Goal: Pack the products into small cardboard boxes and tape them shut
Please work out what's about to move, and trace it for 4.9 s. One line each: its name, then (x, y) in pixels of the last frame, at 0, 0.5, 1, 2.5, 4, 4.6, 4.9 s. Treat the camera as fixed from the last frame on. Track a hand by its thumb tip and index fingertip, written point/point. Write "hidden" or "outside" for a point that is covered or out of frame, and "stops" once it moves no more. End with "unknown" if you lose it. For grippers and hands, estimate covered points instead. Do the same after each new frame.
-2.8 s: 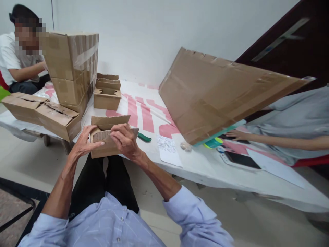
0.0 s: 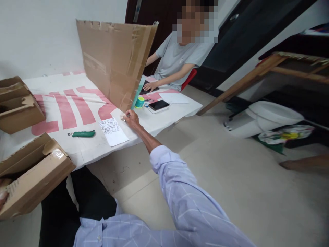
crumpled ball of tape: (124, 117) (124, 118) (119, 124) outside outside outside outside
right hand: (124, 117)/(126, 116) (124, 118)/(127, 118) (117, 124)/(122, 124) outside outside/(45, 245) outside outside/(37, 246)

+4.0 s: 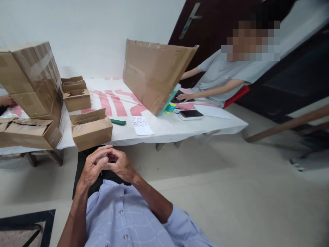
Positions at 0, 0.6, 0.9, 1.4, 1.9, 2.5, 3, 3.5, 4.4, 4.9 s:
small open cardboard box: (91, 130) (91, 130) (91, 130) (91, 130) (91, 130) (91, 130) (91, 130) (93, 130) (91, 135) (92, 138)
crumpled ball of tape: (105, 158) (101, 153) (101, 156) (108, 154) (110, 155) (111, 152) (118, 146) (161, 122) (158, 124) (158, 124)
left hand: (108, 158)/(111, 153) (103, 151)/(103, 152) (98, 148)/(104, 152) (119, 158)/(111, 142) (112, 159)/(115, 146) (114, 156)/(115, 143) (118, 156)/(112, 139) (79, 134)/(71, 126) (85, 149)/(77, 130) (84, 149)/(78, 131)
right hand: (99, 165)/(101, 156) (101, 160)/(101, 158) (100, 162)/(97, 154) (112, 152)/(106, 152) (115, 153)/(108, 153) (113, 154)/(111, 147) (123, 147)/(123, 141) (158, 115)/(156, 120) (103, 136)/(100, 130) (105, 152)/(106, 153)

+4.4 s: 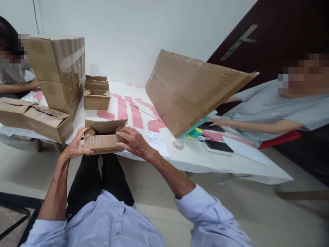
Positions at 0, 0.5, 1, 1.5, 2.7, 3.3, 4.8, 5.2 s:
small open cardboard box: (104, 137) (105, 142) (105, 139) (105, 138) (110, 129) (110, 129) (117, 125) (112, 114)
cartoon-print pencil pouch: hidden (105, 143) (105, 142) (103, 140) (111, 151) (107, 160) (106, 107) (103, 105)
left hand: (94, 151)/(91, 128) (93, 150)/(91, 130) (94, 152)/(90, 128) (93, 152)/(90, 127) (100, 156)/(93, 133) (99, 160)/(95, 152) (98, 140)/(103, 140) (91, 130)/(99, 126)
right hand: (117, 142)/(115, 135) (115, 160)/(116, 161) (112, 143)/(111, 140) (112, 133)/(112, 137) (132, 149)/(125, 142) (122, 160)/(118, 159) (114, 108)/(116, 110) (119, 102)/(116, 107)

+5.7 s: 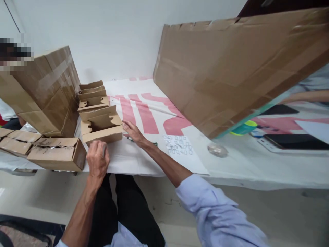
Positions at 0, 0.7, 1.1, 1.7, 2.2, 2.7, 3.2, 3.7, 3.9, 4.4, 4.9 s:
small open cardboard box: (102, 126) (98, 116) (95, 110) (94, 106) stops
green utility knife: (140, 140) (140, 140) (140, 140) (140, 140) (140, 140) (143, 143) (144, 142) (145, 144) (145, 144) (148, 143) (154, 142)
left hand: (103, 146)/(105, 143) (105, 125)/(103, 128) (104, 119)/(102, 122) unknown
right hand: (121, 124)/(119, 121) (140, 147)/(138, 142) (141, 146)/(137, 141) (142, 142)/(140, 136) (144, 142)/(142, 136) (145, 150)/(146, 138) (152, 153)/(153, 144) (172, 158)/(170, 156) (174, 156)/(170, 154) (152, 153)/(151, 149) (162, 153)/(158, 148)

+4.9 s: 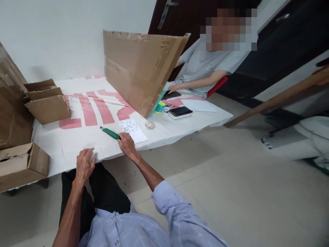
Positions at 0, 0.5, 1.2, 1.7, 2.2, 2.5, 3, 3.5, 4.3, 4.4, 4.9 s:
small closed cardboard box with label: (22, 166) (22, 166) (22, 166) (22, 166) (34, 171) (70, 161) (79, 160) (83, 161) (78, 157) stops
left hand: (94, 156)/(95, 149) (90, 167)/(90, 161) (78, 181)/(78, 173) (65, 190)/(65, 182) (41, 202)/(38, 195) (35, 191)/(29, 181) (59, 178)/(54, 163) (75, 188)/(54, 156) (85, 180)/(57, 157) (87, 179)/(58, 157) (90, 177)/(61, 157)
right hand: (119, 140)/(116, 137) (126, 143)/(125, 141) (114, 136)/(113, 133) (58, 167)/(60, 141) (47, 181)/(50, 145) (84, 168)/(77, 139) (97, 165)/(87, 141) unknown

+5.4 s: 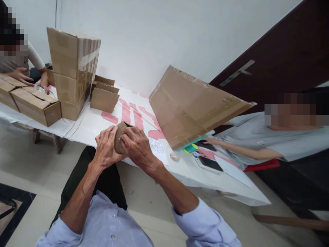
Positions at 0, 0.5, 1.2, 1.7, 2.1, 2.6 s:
left hand: (126, 152)/(119, 127) (125, 153)/(120, 128) (126, 155)/(123, 128) (126, 155)/(124, 129) (126, 155)/(124, 129) (111, 147)/(106, 122)
right hand: (122, 138)/(121, 142) (125, 139)/(123, 142) (126, 138)/(125, 142) (126, 138)/(124, 142) (128, 142)/(125, 147) (181, 137)/(179, 140)

